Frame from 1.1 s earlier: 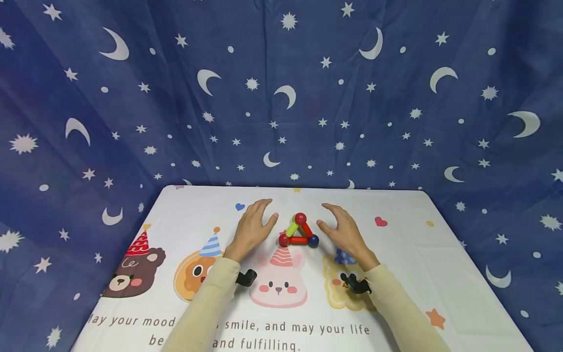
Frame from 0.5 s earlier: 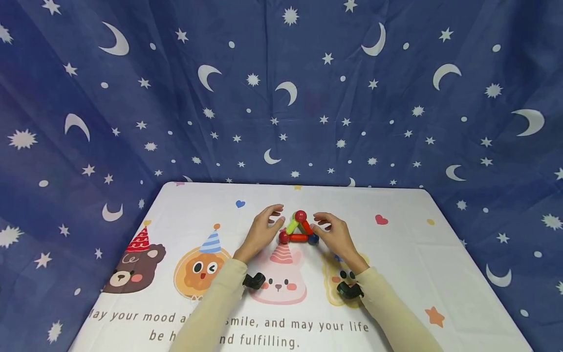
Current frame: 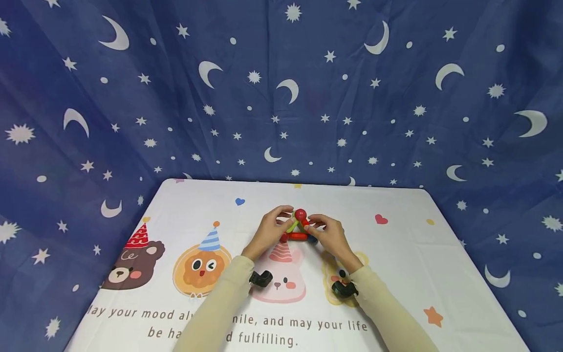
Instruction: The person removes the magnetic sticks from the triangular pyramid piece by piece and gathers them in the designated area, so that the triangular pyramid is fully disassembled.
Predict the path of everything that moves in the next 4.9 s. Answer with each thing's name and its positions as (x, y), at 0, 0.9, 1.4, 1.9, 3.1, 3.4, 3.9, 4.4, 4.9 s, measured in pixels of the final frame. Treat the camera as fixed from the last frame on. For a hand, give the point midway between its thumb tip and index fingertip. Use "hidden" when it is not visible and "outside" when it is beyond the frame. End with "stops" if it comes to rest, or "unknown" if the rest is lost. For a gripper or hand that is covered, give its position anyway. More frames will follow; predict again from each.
red magnetic ball: (300, 214) (300, 215) (297, 212) (288, 208) (269, 216) (268, 221) (271, 224) stops
lime green magnetic stick: (291, 226) hidden hidden (287, 222) (278, 230) (278, 233) (283, 233) stops
left hand: (294, 214) (300, 215) (296, 211) (290, 207) (269, 217) (268, 222) (272, 226) stops
right hand: (306, 222) (303, 223) (306, 223) (311, 225) (324, 229) (329, 230) (336, 228) (339, 227) (341, 230)

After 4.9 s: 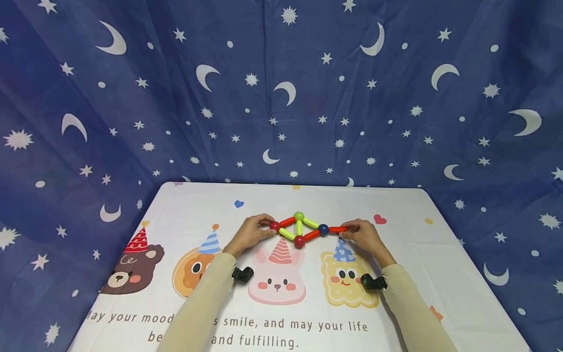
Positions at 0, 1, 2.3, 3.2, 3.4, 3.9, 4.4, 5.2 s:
red magnetic ball: (274, 226) (275, 227) (274, 227) (275, 226) (274, 227) (274, 224) (274, 220) (274, 213)
left hand: (274, 228) (274, 227) (275, 228) (274, 228) (275, 228) (274, 225) (274, 219) (273, 213)
right hand: (340, 231) (328, 218) (292, 228) (285, 234) (285, 235) (283, 236) (284, 238) (287, 233)

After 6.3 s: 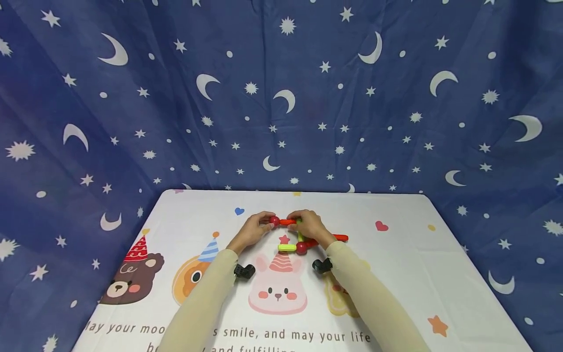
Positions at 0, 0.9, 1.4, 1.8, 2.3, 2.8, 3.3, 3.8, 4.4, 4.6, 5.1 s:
red magnetic ball: (274, 221) (265, 218) (245, 211) stops
left hand: (275, 220) (265, 218) (245, 210) (241, 210) (241, 212) (240, 210) (245, 211) (258, 215) (274, 226) (277, 232) (284, 239)
right hand: (288, 222) (287, 222) (287, 223) (287, 223) (287, 223) (287, 223) (287, 223) (289, 223) (295, 222) (295, 227) (298, 236)

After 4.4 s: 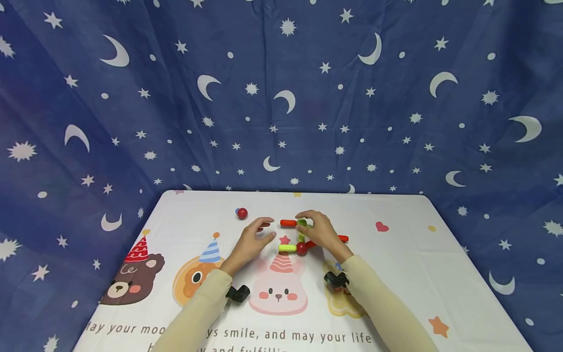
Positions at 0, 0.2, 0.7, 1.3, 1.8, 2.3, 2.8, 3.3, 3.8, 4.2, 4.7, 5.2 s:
lime green magnetic stick: (287, 247) (287, 247) (289, 247) (287, 247) (287, 247) (274, 243) (259, 237) (243, 228) stops
left hand: (274, 227) (278, 232) (284, 240) (287, 246) (288, 248) (275, 245) (260, 237) (244, 229) (241, 227) (239, 225) (240, 223) (261, 220)
right hand: (295, 222) (295, 228) (299, 236) (299, 245) (300, 247) (300, 247) (300, 246) (300, 246) (300, 247) (300, 247) (301, 244) (306, 227)

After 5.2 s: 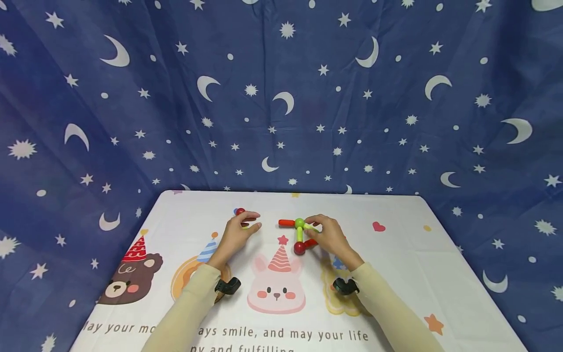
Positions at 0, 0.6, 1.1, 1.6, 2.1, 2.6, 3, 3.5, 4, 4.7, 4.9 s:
red magnetic stick: (287, 223) (287, 223) (286, 223) (286, 222) (287, 222) (285, 225) (281, 229) (275, 234) (261, 236) (245, 235) (240, 232)
left hand: (260, 220) (275, 218) (281, 218) (286, 220) (288, 222) (286, 225) (283, 229) (277, 236) (264, 237) (246, 234) (241, 233)

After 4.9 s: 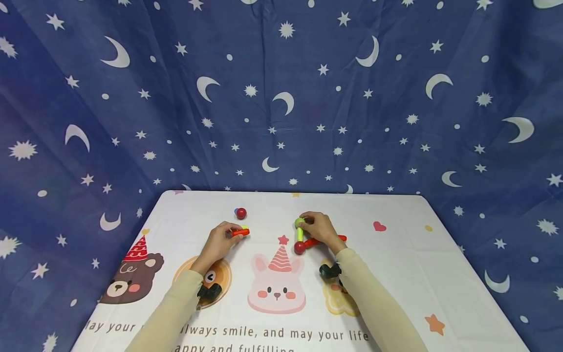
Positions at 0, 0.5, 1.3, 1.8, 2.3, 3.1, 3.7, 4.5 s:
left hand: (242, 233) (240, 233) (240, 231) (249, 230) (263, 230) (280, 240) (293, 243) (299, 246)
right hand: (298, 220) (299, 221) (298, 220) (300, 217) (303, 218) (310, 234) (308, 239) (307, 241)

